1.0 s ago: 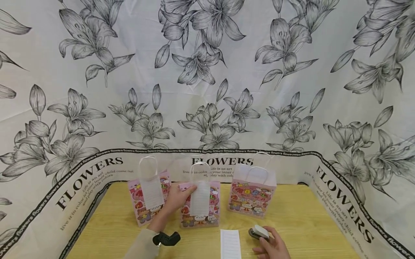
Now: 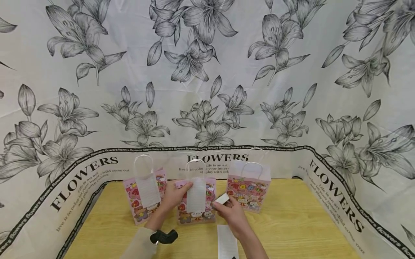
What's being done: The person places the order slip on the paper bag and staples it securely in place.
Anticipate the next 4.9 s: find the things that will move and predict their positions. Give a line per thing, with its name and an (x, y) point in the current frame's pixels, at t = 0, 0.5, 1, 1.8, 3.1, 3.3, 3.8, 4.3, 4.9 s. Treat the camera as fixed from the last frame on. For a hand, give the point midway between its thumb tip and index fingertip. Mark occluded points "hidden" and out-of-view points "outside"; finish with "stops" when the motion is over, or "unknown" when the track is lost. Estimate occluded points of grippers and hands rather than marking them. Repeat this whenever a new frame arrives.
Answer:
small white and grey stapler: (222, 200) (206, 190) (197, 175) (197, 180) (199, 180) (198, 182) stops
right hand: (222, 197) (209, 186) (199, 175) (201, 181) (204, 187) (204, 189) stops

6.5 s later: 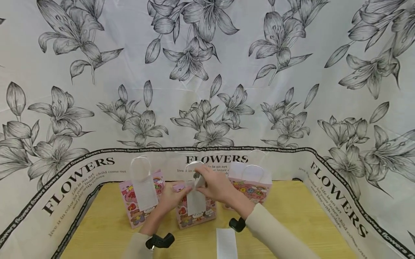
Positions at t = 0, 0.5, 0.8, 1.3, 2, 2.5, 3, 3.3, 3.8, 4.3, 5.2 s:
small white and grey stapler: (198, 181) (217, 190) (224, 207) (248, 235) (276, 254) (276, 255) (274, 252) (275, 253) (280, 258) stops
white paper order slip: (226, 245) (226, 245) (226, 245) (226, 245) (226, 245) (226, 245) (226, 245) (226, 245) (226, 245) (226, 245) outside
left hand: (199, 186) (197, 184) (198, 183) (188, 188) (183, 212) (177, 250) (180, 250) (190, 245) (205, 238) (219, 236) (227, 232)
right hand: (200, 180) (217, 186) (222, 202) (246, 229) (276, 248) (276, 248) (275, 248) (275, 248) (276, 238) (262, 235) (251, 236)

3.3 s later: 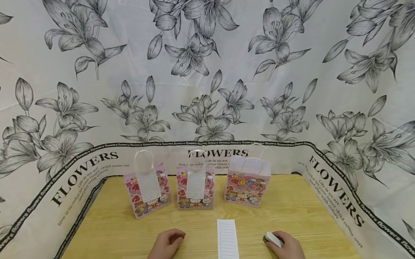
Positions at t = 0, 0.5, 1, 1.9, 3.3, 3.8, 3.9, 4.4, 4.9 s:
white paper order slip: (228, 240) (228, 240) (228, 240) (230, 241) (248, 213) (259, 194) (260, 191) (257, 194) (252, 194)
left hand: (192, 235) (206, 228) (219, 227) (228, 223) (239, 198) (248, 181) stops
right hand: (273, 238) (275, 229) (261, 226) (251, 226) (275, 189) (277, 177) (274, 177) (268, 180) (264, 184)

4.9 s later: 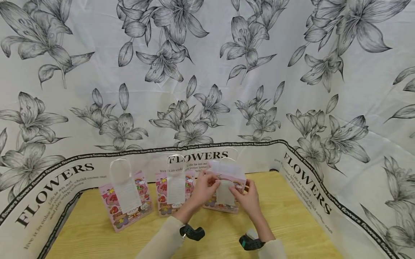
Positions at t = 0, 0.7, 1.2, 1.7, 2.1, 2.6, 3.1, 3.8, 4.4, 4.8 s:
pink cartoon paper bag: (225, 191) (227, 193) (227, 196) (225, 198) stops
right hand: (242, 183) (244, 177) (241, 178) (239, 181) (237, 182) (236, 181) (236, 177) (236, 177) (237, 182) (237, 181)

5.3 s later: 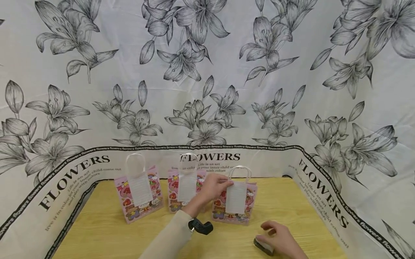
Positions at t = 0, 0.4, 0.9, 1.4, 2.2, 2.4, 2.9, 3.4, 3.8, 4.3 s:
small white and grey stapler: (264, 246) (264, 243) (257, 232) (243, 232) (238, 210) (244, 197) (240, 179) (240, 181) (239, 182) (238, 184)
right hand: (265, 229) (266, 243) (259, 230) (244, 231) (240, 208) (243, 195) (242, 178) (242, 183) (242, 185) (241, 186)

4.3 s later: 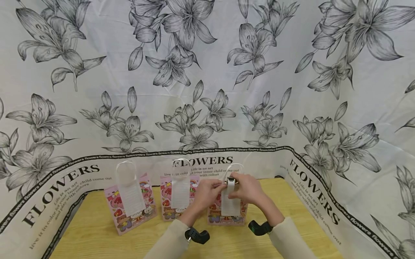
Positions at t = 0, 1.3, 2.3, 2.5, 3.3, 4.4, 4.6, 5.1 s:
small white and grey stapler: (231, 187) (232, 187) (231, 190) (230, 191) (230, 188) (232, 231) (230, 244) (233, 251)
left hand: (234, 185) (237, 188) (238, 193) (238, 192) (235, 191) (233, 184) stops
right hand: (234, 189) (238, 192) (234, 194) (234, 194) (233, 188) (234, 227) (233, 245) (237, 252)

